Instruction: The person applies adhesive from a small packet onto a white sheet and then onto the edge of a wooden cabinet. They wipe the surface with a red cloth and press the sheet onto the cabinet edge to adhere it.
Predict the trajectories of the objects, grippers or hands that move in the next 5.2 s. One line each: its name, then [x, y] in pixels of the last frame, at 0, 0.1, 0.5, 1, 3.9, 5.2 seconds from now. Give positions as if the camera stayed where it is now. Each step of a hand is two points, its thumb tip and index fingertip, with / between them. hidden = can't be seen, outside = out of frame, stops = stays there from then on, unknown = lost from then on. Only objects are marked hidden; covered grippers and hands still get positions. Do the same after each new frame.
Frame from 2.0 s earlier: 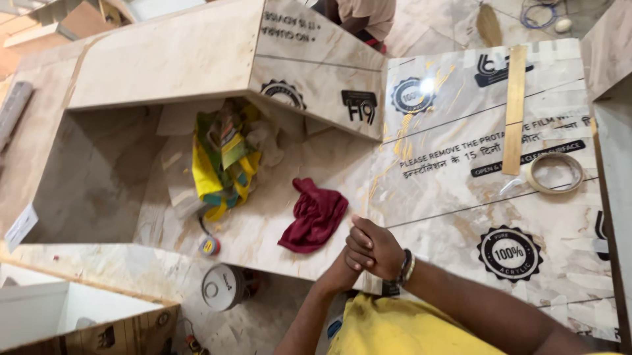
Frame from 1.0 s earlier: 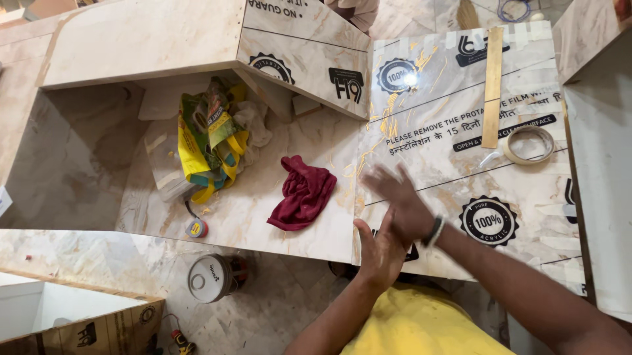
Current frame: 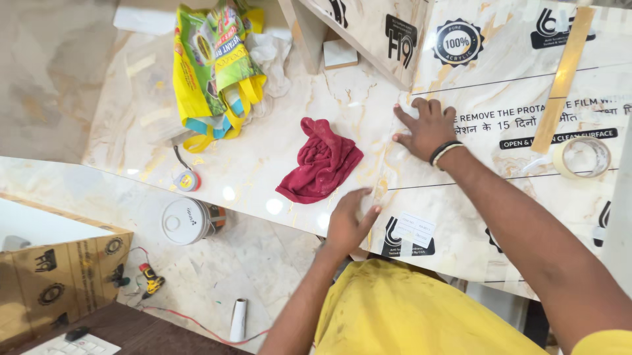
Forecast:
left hand: [379, 208]/[368, 189] [384, 195]/[375, 173] [380, 161]/[386, 107] [393, 162]/[396, 118] [382, 164]/[341, 139] [388, 117]/[381, 115]
right hand: [398, 138]/[400, 110] [406, 136]/[406, 110] [413, 137]/[428, 100] [409, 140]/[426, 109] [429, 134]/[438, 118] [417, 140]/[432, 121]

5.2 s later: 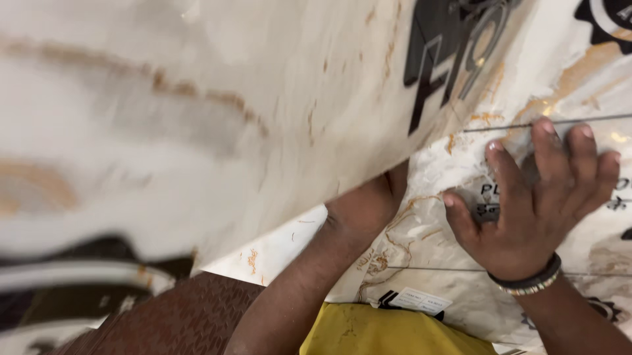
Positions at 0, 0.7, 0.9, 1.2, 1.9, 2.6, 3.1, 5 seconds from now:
white-backed acrylic laminate sheet: [217, 118] [217, 118] [217, 118] [217, 118] [217, 118] outside outside hidden
left hand: [402, 145]/[388, 125] [407, 129]/[365, 108] [415, 128]/[357, 81] [422, 288]/[429, 252] outside unknown
right hand: [453, 194]/[496, 146] [449, 186]/[485, 146] [462, 192]/[494, 159] [398, 284]/[399, 272] [454, 327]/[441, 297] unknown

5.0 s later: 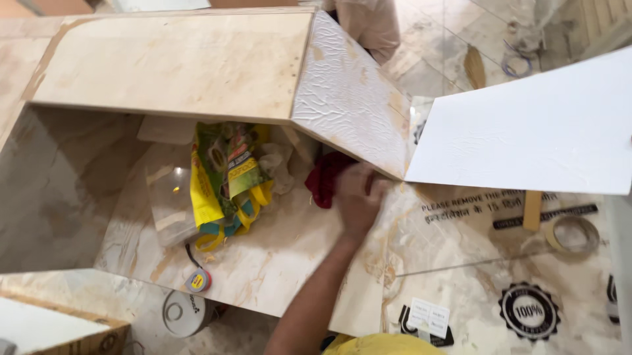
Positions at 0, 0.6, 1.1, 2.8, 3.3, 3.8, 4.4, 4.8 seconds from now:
red cloth: [327, 177] [327, 242] [319, 263] [316, 267] stops
white-backed acrylic laminate sheet: hidden [499, 222] [485, 221] hidden hidden [475, 257] stops
small white adhesive spreader card: outside outside outside outside [18, 229] [295, 250] [395, 219] [389, 172]
left hand: [389, 187]/[377, 175] [323, 261]/[316, 248] [323, 285]/[313, 269] [6, 260]/[33, 246] [53, 236]/[75, 240] [309, 264]/[318, 263] [383, 264]/[387, 251] [257, 95]/[260, 97]

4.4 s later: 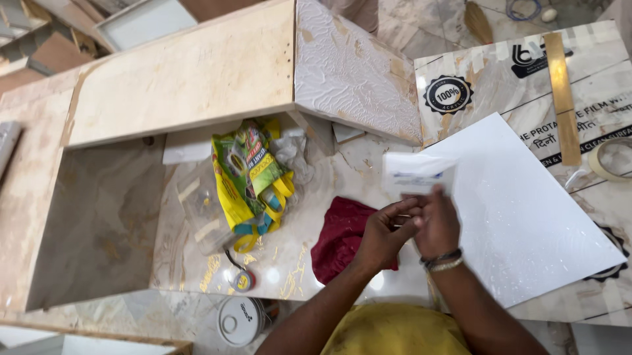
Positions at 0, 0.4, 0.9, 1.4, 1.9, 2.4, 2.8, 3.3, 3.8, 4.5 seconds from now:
small white adhesive spreader card: [419, 175] [404, 129] [428, 95] [418, 75] [373, 46] [394, 48] [411, 50] [391, 74] [387, 151] [423, 116]
left hand: [415, 219]/[416, 206] [260, 78]/[263, 81] [271, 44]/[261, 43] stops
right hand: [444, 192]/[426, 189] [412, 137]/[410, 116] [428, 105]/[434, 106] [422, 62]/[429, 72] [382, 31]/[389, 41] [415, 62]/[418, 67] [417, 31]/[423, 41] [395, 60]/[405, 71] [401, 163]/[401, 150] [429, 104]/[436, 116]

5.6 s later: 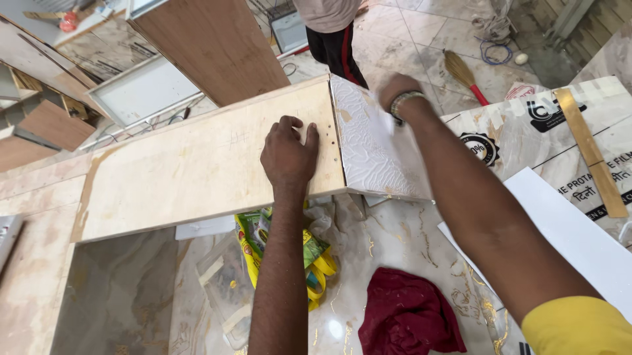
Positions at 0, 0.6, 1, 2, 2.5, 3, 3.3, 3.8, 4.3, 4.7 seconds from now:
small white adhesive spreader card: hidden [432, 142] [305, 62] [409, 105] [409, 133] [409, 162] [447, 181] [312, 139] [409, 128] [433, 142]
left hand: [313, 127]/[299, 129] [313, 127]/[299, 128] [311, 128]/[301, 127] [309, 129]/[300, 129] [307, 130]/[301, 129] stops
right hand: [386, 92]/[391, 95] [427, 112]/[439, 114] [316, 76]/[324, 77] [417, 110]/[421, 113] [335, 129]/[341, 128] [415, 177]/[413, 164] [457, 187]/[461, 185] [338, 156]/[344, 156] [411, 133]/[412, 130] [436, 117]/[441, 120]

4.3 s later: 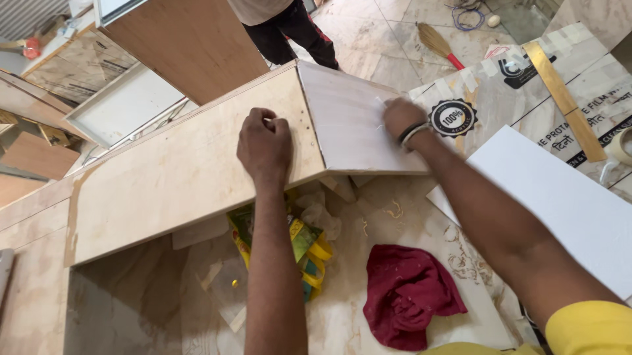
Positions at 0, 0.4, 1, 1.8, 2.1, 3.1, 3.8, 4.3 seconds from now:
small white adhesive spreader card: [383, 105] [411, 115] [410, 96] [421, 104] [383, 97] [418, 105] [441, 142] [449, 112]
right hand: [386, 109]/[387, 106] [410, 90]/[416, 92] [407, 74]/[415, 76] [420, 90]/[429, 91] [378, 83]/[386, 84] [421, 102]/[423, 101] [441, 129]/[448, 134] [456, 119]/[459, 129]

